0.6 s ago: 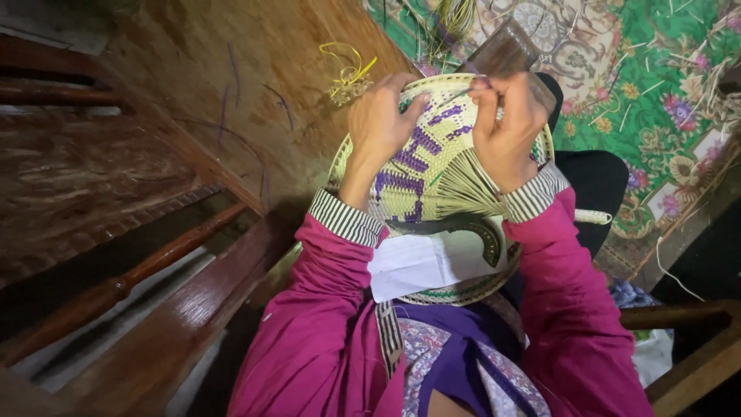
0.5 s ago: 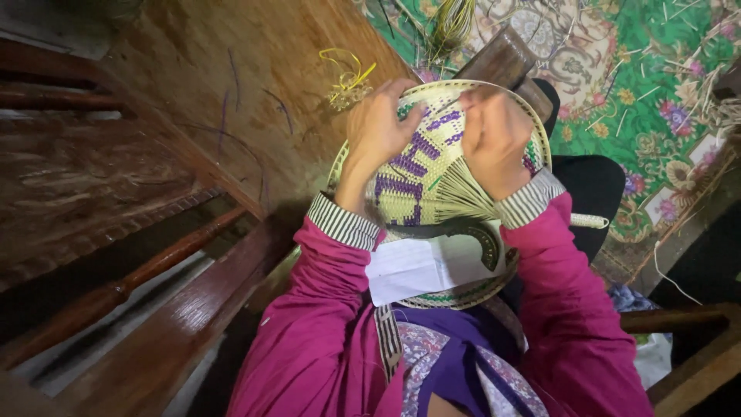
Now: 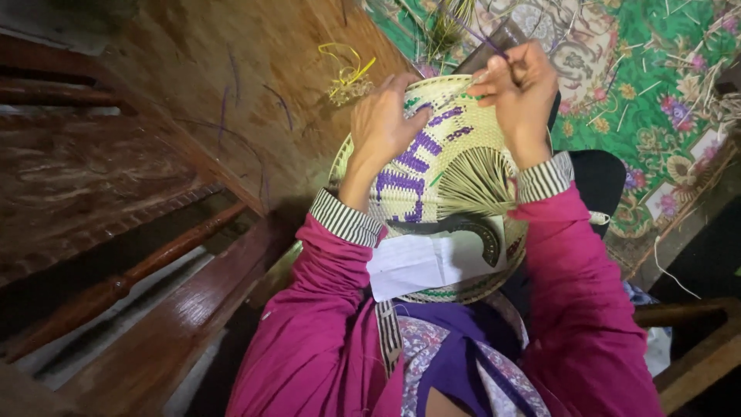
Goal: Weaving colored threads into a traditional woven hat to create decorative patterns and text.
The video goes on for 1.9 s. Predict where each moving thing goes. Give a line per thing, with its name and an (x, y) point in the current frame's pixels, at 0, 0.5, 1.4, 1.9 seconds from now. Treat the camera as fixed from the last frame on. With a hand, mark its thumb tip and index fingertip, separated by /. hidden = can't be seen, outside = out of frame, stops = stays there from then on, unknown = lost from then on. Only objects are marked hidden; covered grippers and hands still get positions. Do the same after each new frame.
purple weaving strand: (484, 41) (453, 43) (481, 38) (485, 37)
right hand: (495, 60)/(500, 66) (490, 72)/(505, 87) (496, 78)/(507, 90) (485, 63)/(497, 77)

